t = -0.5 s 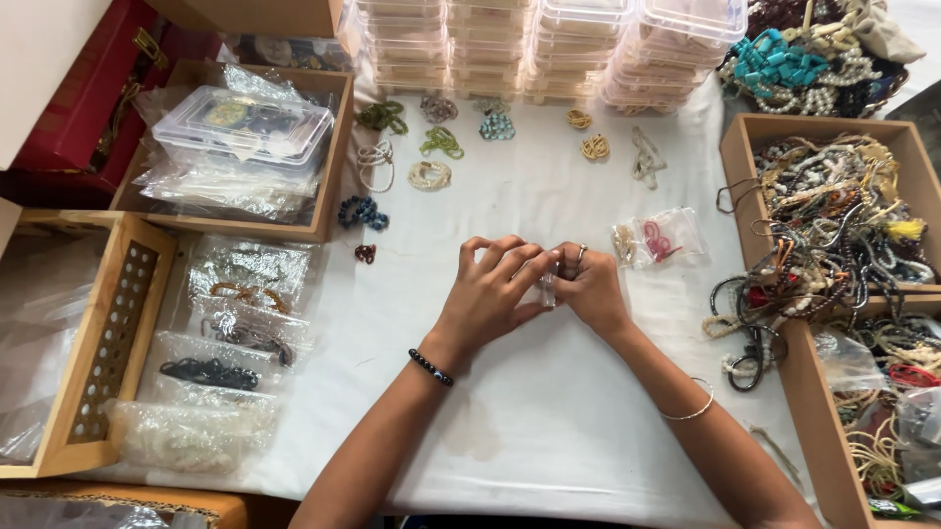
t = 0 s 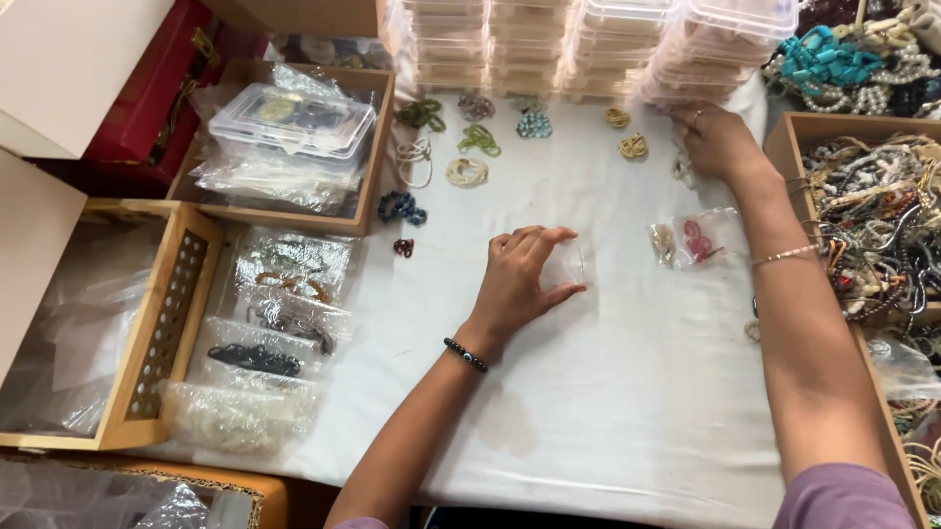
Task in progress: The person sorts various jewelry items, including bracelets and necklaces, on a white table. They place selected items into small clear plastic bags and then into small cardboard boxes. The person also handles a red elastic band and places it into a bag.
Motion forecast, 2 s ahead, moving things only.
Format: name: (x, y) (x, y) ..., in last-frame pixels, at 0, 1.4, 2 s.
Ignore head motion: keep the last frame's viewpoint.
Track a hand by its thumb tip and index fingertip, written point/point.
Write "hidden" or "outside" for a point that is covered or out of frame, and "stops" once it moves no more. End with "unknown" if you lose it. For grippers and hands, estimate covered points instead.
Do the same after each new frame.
small clear plastic bag: (566, 264) (546, 251) (544, 251)
white and grey bead strand: (682, 162) (574, 210) (566, 219)
left hand: (583, 291)/(570, 238) (581, 272)/(540, 216) (580, 271)/(545, 217)
right hand: (687, 130)/(675, 114) (601, 221)/(592, 193) (590, 225)/(578, 188)

